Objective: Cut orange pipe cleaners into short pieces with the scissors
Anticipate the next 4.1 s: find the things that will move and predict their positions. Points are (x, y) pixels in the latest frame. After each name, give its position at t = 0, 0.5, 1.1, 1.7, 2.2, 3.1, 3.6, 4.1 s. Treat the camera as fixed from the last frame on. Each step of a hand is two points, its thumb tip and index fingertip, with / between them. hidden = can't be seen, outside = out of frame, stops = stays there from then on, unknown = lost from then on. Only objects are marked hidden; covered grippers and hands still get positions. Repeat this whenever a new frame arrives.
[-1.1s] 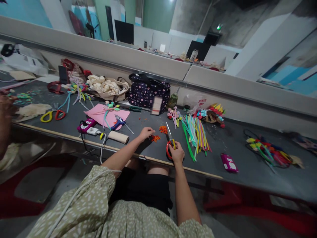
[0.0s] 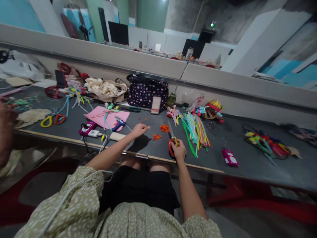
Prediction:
scissors with red and yellow handles: (173, 138) (172, 138) (173, 140) (174, 140) (174, 139) (173, 138) (169, 136) (167, 133)
short orange pipe cleaner piece: hidden hidden hidden hidden (161, 127) (161, 126) (157, 122) (154, 121)
left hand: (149, 128)/(145, 133) (93, 170)/(91, 177) (149, 154)/(151, 154) (160, 126)/(160, 126) (161, 128)/(161, 129) (160, 127)/(161, 126) (158, 121)/(157, 122) (154, 121)/(153, 121)
right hand: (172, 142)/(176, 141) (171, 143)/(176, 141) (172, 144)/(177, 142) (173, 143)/(177, 141) (172, 143)/(177, 141) (172, 143)/(176, 141) (168, 141)/(172, 137) (166, 139)/(172, 135)

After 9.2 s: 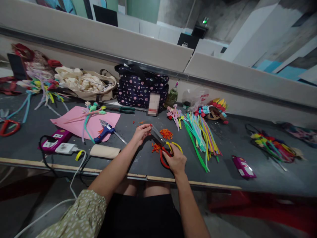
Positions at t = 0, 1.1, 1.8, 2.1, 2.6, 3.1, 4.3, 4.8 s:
scissors with red and yellow handles: (164, 143) (163, 143) (164, 143) (164, 144) (167, 143) (165, 143) (170, 140) (170, 141)
short orange pipe cleaner piece: (151, 126) (151, 127) (151, 126) (146, 124) (151, 131) (149, 125) (160, 141) hidden
left hand: (152, 127)/(151, 126) (153, 128)/(152, 127) (152, 128)/(151, 127) (146, 124)/(144, 124) (152, 131)/(151, 130) (147, 125)/(146, 124) (160, 140)/(161, 140) (156, 133)/(156, 133)
right hand: (164, 151)/(170, 144) (164, 152)/(169, 145) (165, 151)/(170, 144) (164, 151)/(170, 145) (167, 149)/(173, 145) (166, 150)/(171, 145) (170, 148)/(177, 144) (170, 147)/(177, 144)

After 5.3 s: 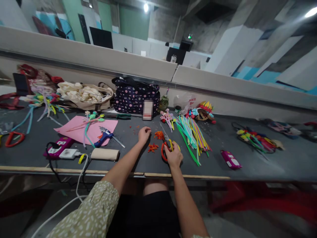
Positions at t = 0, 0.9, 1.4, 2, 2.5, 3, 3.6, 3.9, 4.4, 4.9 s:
scissors with red and yellow handles: (166, 140) (165, 141) (163, 142) (161, 143) (158, 145) stops
short orange pipe cleaner piece: (152, 133) (151, 131) (148, 132) (144, 131) (145, 130) (144, 131) (144, 132) (143, 131) (140, 128) (135, 129)
right hand: (166, 146)/(171, 143) (164, 147)/(170, 143) (162, 149)/(168, 144) (161, 150)/(167, 144) (159, 152)/(163, 145) (159, 152)/(162, 145) (158, 152)/(161, 145) (157, 152)/(160, 145) (157, 150)/(161, 143) (158, 149)/(163, 143)

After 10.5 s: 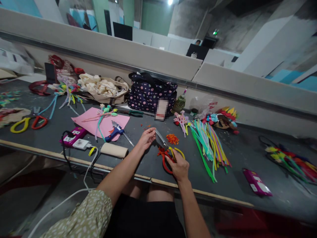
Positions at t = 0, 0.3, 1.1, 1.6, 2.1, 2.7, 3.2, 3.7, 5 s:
scissors with red and yellow handles: (166, 146) (166, 146) (168, 145) (171, 145) (176, 144) (180, 147) (184, 144) (184, 144) (169, 146)
short orange pipe cleaner piece: (155, 130) (155, 130) (154, 129) (154, 129) (162, 135) (166, 151) hidden hidden hidden
short orange pipe cleaner piece: hidden hidden hidden hidden hidden hidden hidden (166, 139) (157, 129)
left hand: (156, 131)/(155, 130) (156, 131)/(155, 130) (154, 130)/(153, 128) (155, 130)/(153, 128) (162, 137)/(161, 135) (167, 153)/(167, 150) (165, 145)/(166, 143) (166, 141)/(166, 139) (158, 130)/(157, 129)
right hand: (168, 157)/(172, 149) (168, 157)/(171, 148) (168, 154)/(174, 147) (170, 153)/(177, 148) (174, 152)/(182, 148) (178, 151)/(186, 149) (180, 152)/(188, 149) (181, 152)/(188, 149) (169, 156)/(175, 150)

